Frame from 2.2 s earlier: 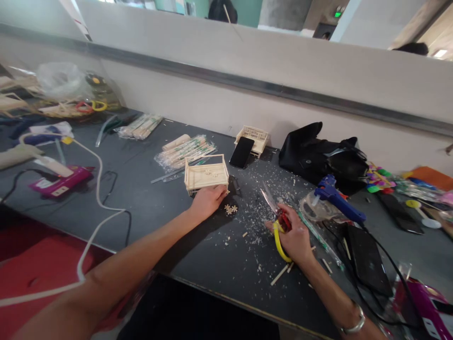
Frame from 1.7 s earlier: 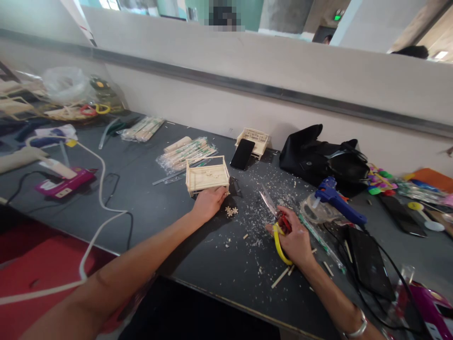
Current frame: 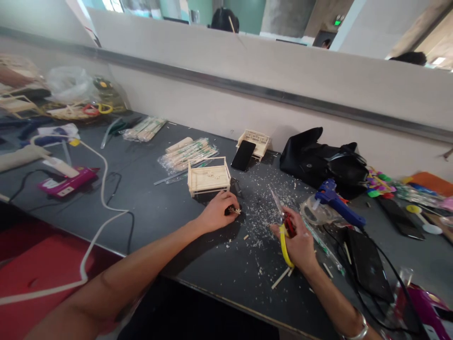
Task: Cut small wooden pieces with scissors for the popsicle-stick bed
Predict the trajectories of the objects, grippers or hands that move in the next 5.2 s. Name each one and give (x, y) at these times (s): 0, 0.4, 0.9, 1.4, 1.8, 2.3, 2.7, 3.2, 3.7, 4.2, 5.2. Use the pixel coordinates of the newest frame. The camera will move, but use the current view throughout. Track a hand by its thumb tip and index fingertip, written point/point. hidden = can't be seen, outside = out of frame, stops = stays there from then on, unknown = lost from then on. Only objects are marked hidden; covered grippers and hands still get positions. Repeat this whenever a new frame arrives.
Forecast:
scissors with red and yellow handles: (283, 220) (286, 229) (275, 227) (274, 229) (274, 231) (273, 231) (273, 232) (272, 231) (273, 228) (273, 227) (282, 225)
small wooden star piece: (237, 211) (258, 199) (263, 211) hidden hidden hidden hidden hidden hidden hidden (261, 208)
left hand: (234, 213)/(237, 212) (260, 205)/(255, 200) (267, 216)/(262, 208) (267, 213)/(261, 211) (268, 214)/(261, 212) (269, 213)/(262, 211) (269, 215)/(263, 213) (269, 215)/(263, 211) (267, 216)/(262, 210) (266, 217)/(261, 210) (264, 209)/(261, 205)
right hand: (273, 222)/(280, 209) (279, 228)/(280, 209) (279, 239)/(272, 209) (279, 239)/(269, 211) (276, 239)/(268, 212) (279, 241)/(267, 213) (275, 234)/(266, 218) (276, 235)/(266, 219) (280, 237)/(268, 219) (281, 238)/(268, 218) (281, 226)/(277, 213)

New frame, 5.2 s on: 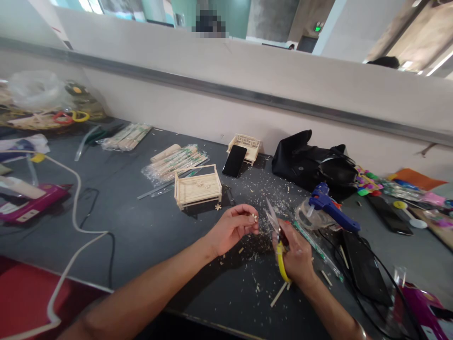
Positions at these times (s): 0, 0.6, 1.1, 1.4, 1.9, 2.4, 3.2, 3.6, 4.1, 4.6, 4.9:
scissors with red and yellow handles: (278, 233) (272, 236) (272, 238) (272, 238) (273, 238) (272, 240) (271, 238) (271, 239) (273, 238) (278, 235) (272, 237)
left hand: (259, 220)/(256, 216) (258, 225)/(257, 219) (260, 226)/(257, 222) (260, 225)/(258, 222) (259, 229)/(258, 223) (262, 227)/(255, 221) (264, 233)/(256, 224) (263, 234)/(256, 226) (261, 229)/(255, 222) (259, 221)/(254, 216) (260, 225)/(254, 218)
right hand: (277, 235)/(272, 221) (280, 242)/(268, 219) (280, 243)/(268, 219) (281, 243)/(267, 221) (282, 243)/(269, 224) (275, 242)/(267, 226) (275, 244)/(265, 223) (277, 245)/(265, 225) (281, 246)/(266, 225) (281, 238)/(274, 222) (276, 242)/(266, 223)

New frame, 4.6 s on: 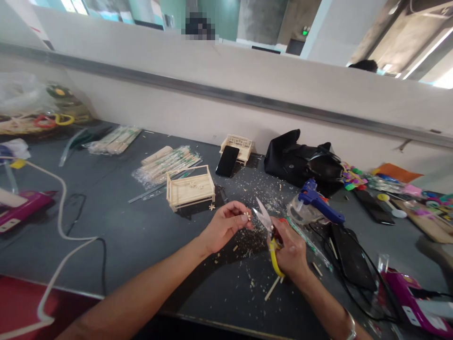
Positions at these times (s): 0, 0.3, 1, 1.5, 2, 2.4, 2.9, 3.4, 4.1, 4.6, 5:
scissors with red and yellow handles: (271, 231) (265, 233) (264, 233) (273, 231) (263, 234) stops
left hand: (251, 218)/(247, 213) (252, 222)/(247, 215) (253, 224)/(247, 217) (252, 220)/(246, 214) (253, 225)/(247, 215) (252, 226)/(250, 214) (252, 225)/(253, 214) (251, 226)/(251, 213) (252, 222)/(245, 206) stops
right hand: (274, 234)/(266, 218) (270, 238)/(260, 220) (270, 239)/(259, 221) (273, 233)/(266, 218) (268, 238)/(258, 222) stops

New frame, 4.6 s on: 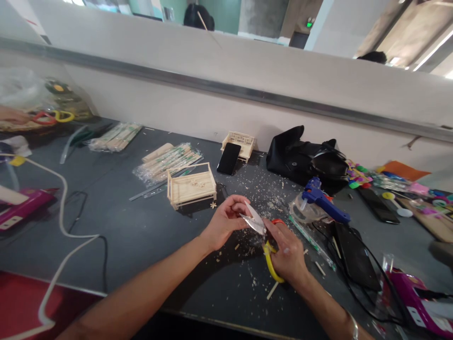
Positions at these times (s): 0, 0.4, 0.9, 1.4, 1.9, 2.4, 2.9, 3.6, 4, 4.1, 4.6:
scissors with red and yellow handles: (265, 233) (265, 234) (265, 234) (266, 235) (267, 234) (275, 230) (268, 232) stops
right hand: (269, 238)/(260, 221) (270, 237)/(259, 220) (271, 238)/(260, 219) (272, 238)/(261, 221) (274, 241)/(261, 218) (275, 232)/(268, 216) (273, 235)/(262, 216) stops

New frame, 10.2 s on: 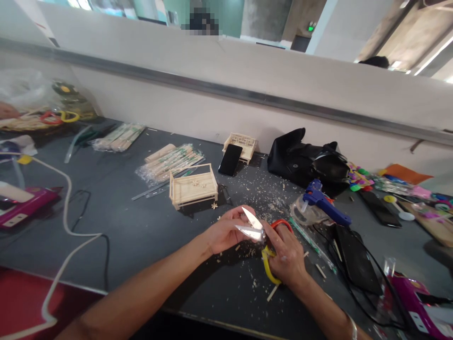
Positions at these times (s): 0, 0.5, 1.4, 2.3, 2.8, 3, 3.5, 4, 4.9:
scissors with red and yellow handles: (263, 236) (264, 238) (277, 232) (266, 235) (264, 235) (264, 236) (264, 236) (264, 238) (276, 230)
left hand: (252, 225)/(254, 216) (252, 223)/(254, 216) (253, 222)/(249, 212) (252, 224)/(254, 210) (251, 228)/(255, 207) (250, 227)/(256, 206) (251, 226)/(258, 208) (250, 227)/(259, 209) (252, 223)/(253, 202)
right hand: (275, 243)/(259, 219) (273, 242)/(261, 219) (275, 230)/(270, 216) (270, 237)/(260, 217) (269, 240)/(257, 219) (270, 240)/(256, 219) (271, 241)/(257, 219) (272, 243)/(258, 221) (276, 231)/(270, 218)

